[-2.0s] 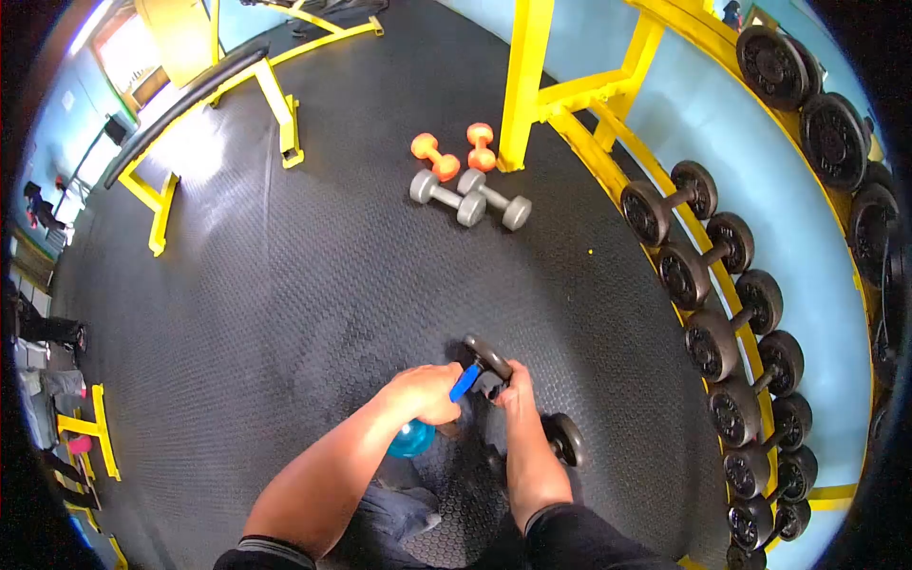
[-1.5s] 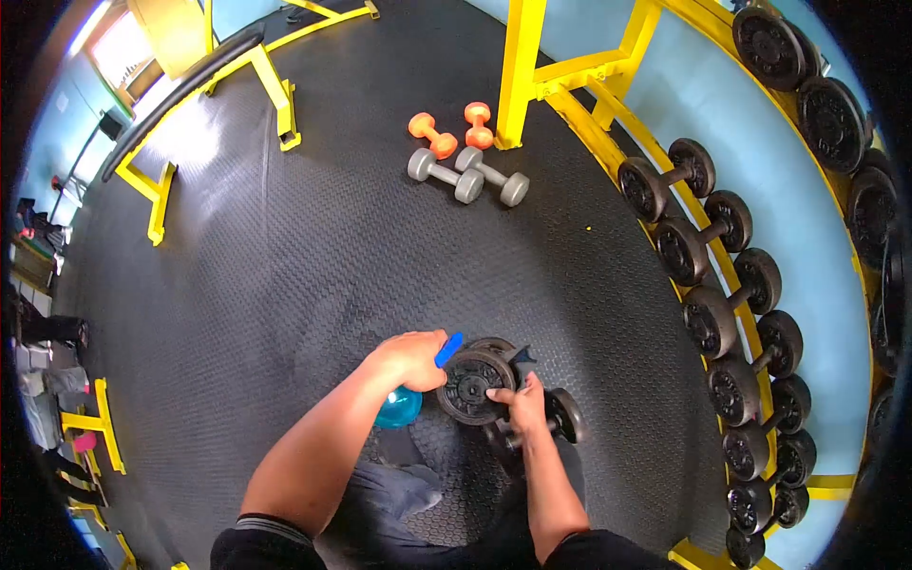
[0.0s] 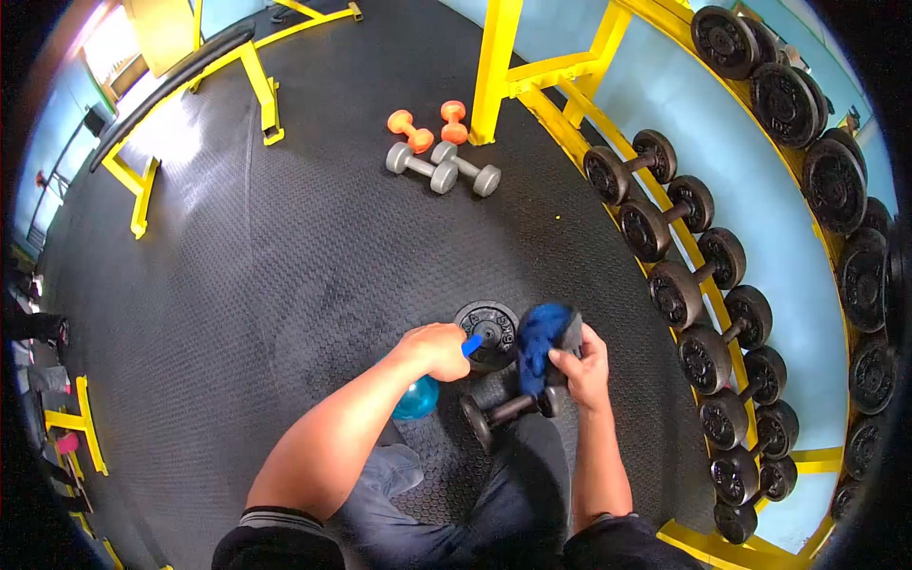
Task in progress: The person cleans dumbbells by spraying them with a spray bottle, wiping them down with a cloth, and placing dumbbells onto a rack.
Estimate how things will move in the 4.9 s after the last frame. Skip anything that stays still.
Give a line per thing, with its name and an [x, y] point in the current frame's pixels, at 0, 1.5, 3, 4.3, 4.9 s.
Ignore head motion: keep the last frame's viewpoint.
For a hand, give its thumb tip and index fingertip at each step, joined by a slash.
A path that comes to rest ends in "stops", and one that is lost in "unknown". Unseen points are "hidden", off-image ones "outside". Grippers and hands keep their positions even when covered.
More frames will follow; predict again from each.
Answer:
blue spray bottle: [423, 388] [407, 383] [392, 403] [411, 402] [383, 436]
grey and blue cloth: [547, 342] [511, 328] hidden [476, 339] [388, 369]
black plate dumbbell: [487, 336] [487, 336] [487, 336] [487, 336] [469, 368]
left hand: [453, 364]/[454, 357] [448, 394]/[462, 353] [426, 400]/[439, 378] [448, 379]/[441, 342] [396, 411]/[375, 398]
right hand: [548, 354]/[552, 325] [502, 336]/[509, 323] [423, 361]/[425, 355] [514, 313]/[529, 312] [471, 340]/[474, 370]

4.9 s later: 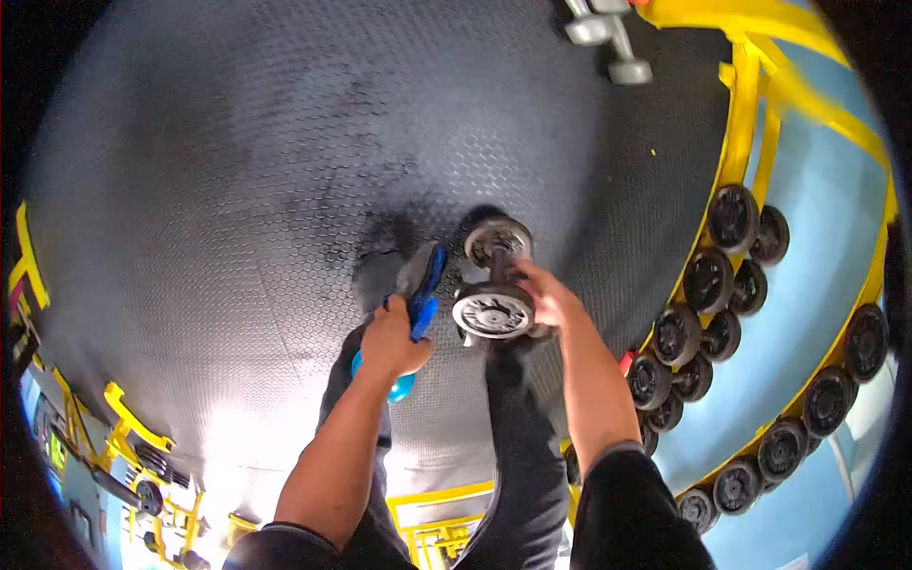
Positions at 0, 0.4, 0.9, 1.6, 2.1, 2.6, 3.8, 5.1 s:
blue spray bottle: [402, 368] [422, 376] [577, 535] hidden [843, 244] [851, 206] hidden outside
grey and blue cloth: [420, 274] [430, 277] [646, 414] [877, 232] [809, 177] [823, 170] outside outside
black plate dumbbell: [496, 281] [484, 284] [622, 440] [826, 276] [770, 183] [735, 174] [770, 170] [770, 170]
left hand: [420, 342]/[394, 306] [434, 353]/[406, 312] [593, 521]/[601, 468] unknown
right hand: [518, 266]/[501, 288] [467, 283]/[462, 290] [615, 462]/[611, 442] [836, 270]/[831, 266] [772, 169]/[773, 172] [741, 161]/[733, 168] outside outside

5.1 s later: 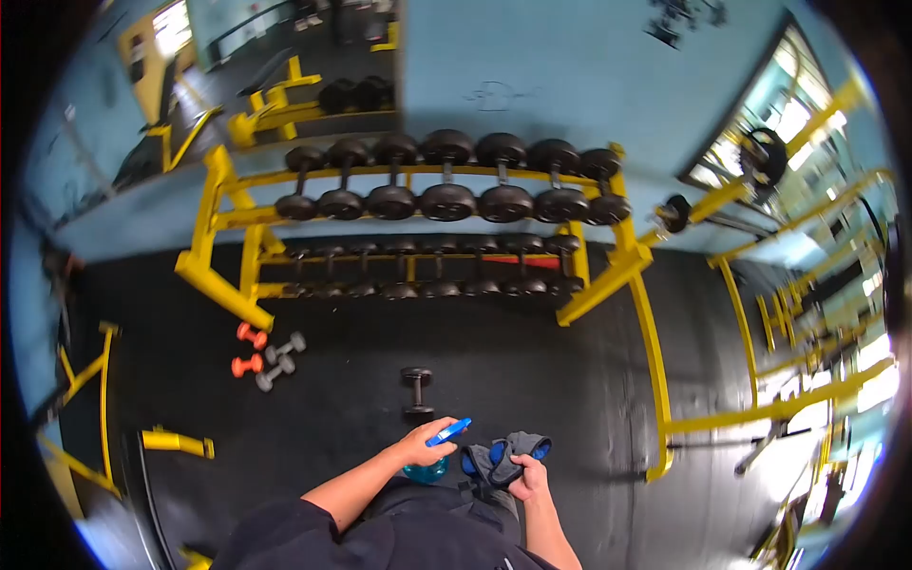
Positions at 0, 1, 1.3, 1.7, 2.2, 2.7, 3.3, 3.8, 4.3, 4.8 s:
blue spray bottle: [428, 462] [433, 449] [406, 451] [423, 453] [431, 435] [418, 440] [420, 439] [420, 436] [411, 445] [405, 447]
grey and blue cloth: [502, 457] [450, 385] [411, 401] [403, 384] [427, 370] [404, 390] [399, 400] [426, 391] stops
left hand: [454, 448]/[462, 427] [431, 427]/[417, 424] [420, 429]/[411, 423] [419, 437]/[406, 432] [423, 419]/[416, 418] [408, 424]/[400, 424] [409, 423]/[400, 423] [410, 420]/[400, 420] [397, 430]/[387, 430] [392, 433]/[383, 434]
right hand: [513, 457]/[507, 445] [457, 402]/[459, 392] [417, 414]/[419, 403] [412, 398]/[406, 389] [418, 381]/[423, 374] [408, 415]/[397, 406] [420, 416]/[411, 416] [413, 377]/[410, 374] [394, 409]/[395, 405] [439, 406]/[434, 402]

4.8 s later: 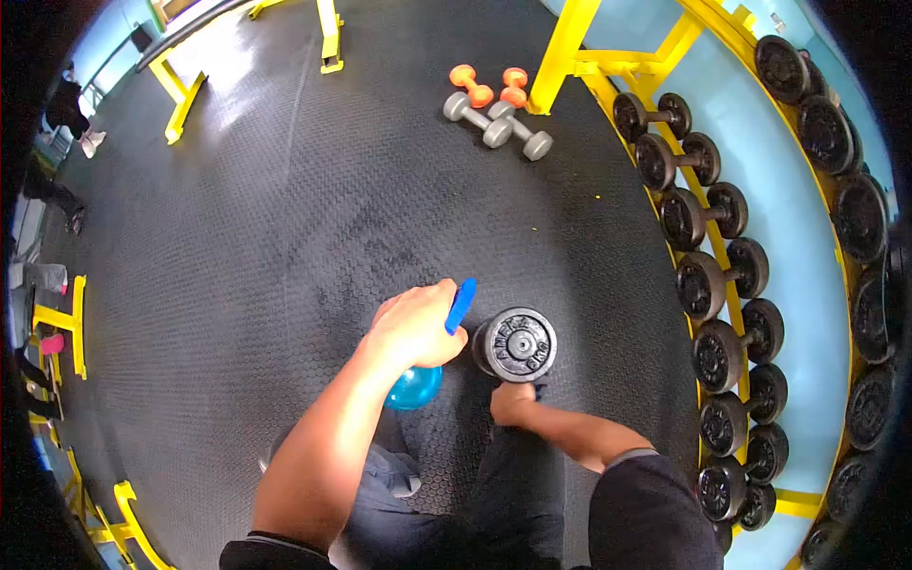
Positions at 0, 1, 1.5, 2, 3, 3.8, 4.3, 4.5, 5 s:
blue spray bottle: [418, 376] [427, 374] [419, 393] [416, 403] [387, 384] [378, 378] [380, 365] [382, 366] [421, 393]
grey and blue cloth: [533, 389] [440, 391] [468, 358] [459, 382] [510, 360] [486, 303] [519, 356] [535, 367] [517, 364]
black plate dumbbell: [516, 345] [474, 364] [473, 367] [474, 369] [486, 389] [490, 392] [492, 395] [493, 395] [480, 382]
left hand: [454, 334]/[442, 310] [462, 347]/[455, 321] [456, 361]/[448, 333] [459, 374]/[449, 346] [461, 377]/[451, 353] [452, 366]/[460, 319] [453, 361]/[449, 341] stops
right hand: [502, 413]/[504, 400] [434, 405]/[449, 385] [440, 378]/[441, 377] [467, 391]/[471, 388] [502, 368]/[519, 368] [458, 340]/[461, 325] [510, 359]/[510, 342] [542, 361]/[533, 354] [517, 360]/[507, 350]

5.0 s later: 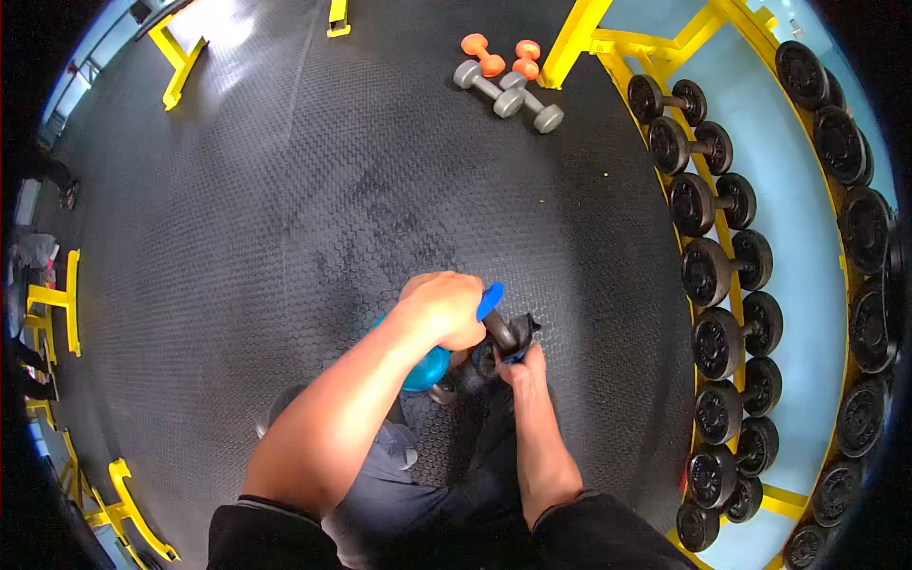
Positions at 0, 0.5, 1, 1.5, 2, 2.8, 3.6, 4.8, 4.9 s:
blue spray bottle: [429, 363] [421, 372] [421, 363] [374, 408] [414, 402] [404, 398] [414, 391] [397, 403] [393, 403]
grey and blue cloth: [520, 336] [494, 370] [482, 346] [540, 384] [488, 357] [516, 369] [480, 348] [496, 369] [490, 356]
black plate dumbbell: [482, 353] [479, 371] [468, 355] stops
left hand: [468, 329]/[458, 310] [453, 333]/[450, 315] [447, 338]/[441, 318] [426, 411]/[435, 387] [446, 377]/[437, 349] [442, 379]/[435, 348] [452, 366]/[453, 321] [441, 378]/[440, 326] [436, 373]/[432, 324]
right hand: [520, 333]/[511, 322] [505, 365]/[508, 337] [446, 371]/[483, 311] [535, 381]/[556, 370] [488, 403]/[482, 382] [481, 362]/[478, 331] [445, 395]/[449, 356] [505, 350]/[509, 333] [491, 322]/[490, 312]

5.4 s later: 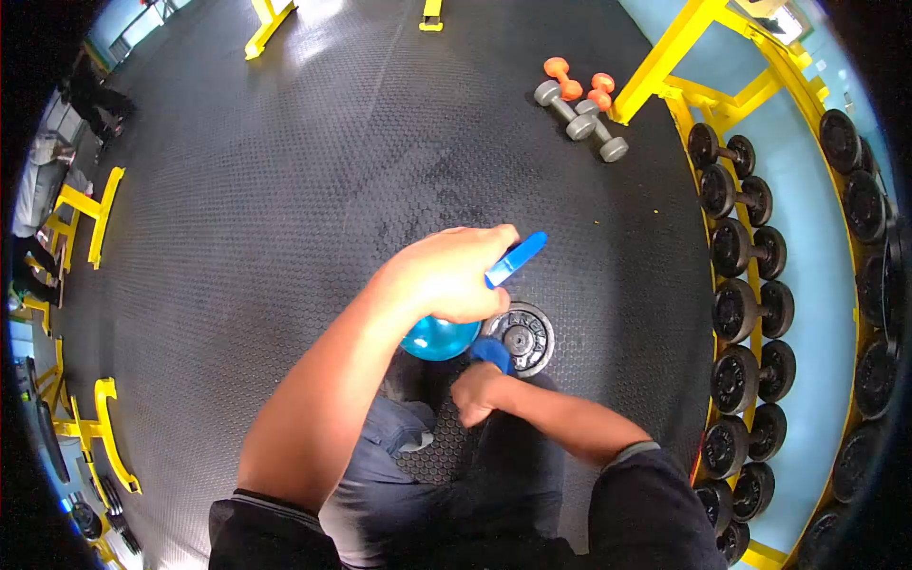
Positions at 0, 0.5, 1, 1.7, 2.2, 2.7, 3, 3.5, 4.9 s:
blue spray bottle: [443, 328] [530, 436] [449, 328] [448, 340] [254, 201] hidden hidden hidden outside
grey and blue cloth: [489, 356] [614, 345] [496, 251] [461, 305] [388, 145] hidden hidden hidden outside
black plate dumbbell: [516, 339] [516, 339] [516, 339] [490, 385] [665, 436] hidden hidden hidden hidden
left hand: [495, 305]/[506, 252] [550, 438]/[597, 322] [477, 312]/[481, 230] [462, 343]/[456, 295] [266, 250]/[337, 130] unknown
right hand: [470, 416]/[470, 408] [630, 378]/[609, 347] [545, 277]/[546, 292] [461, 391]/[455, 394] [581, 425]/[578, 448] unknown

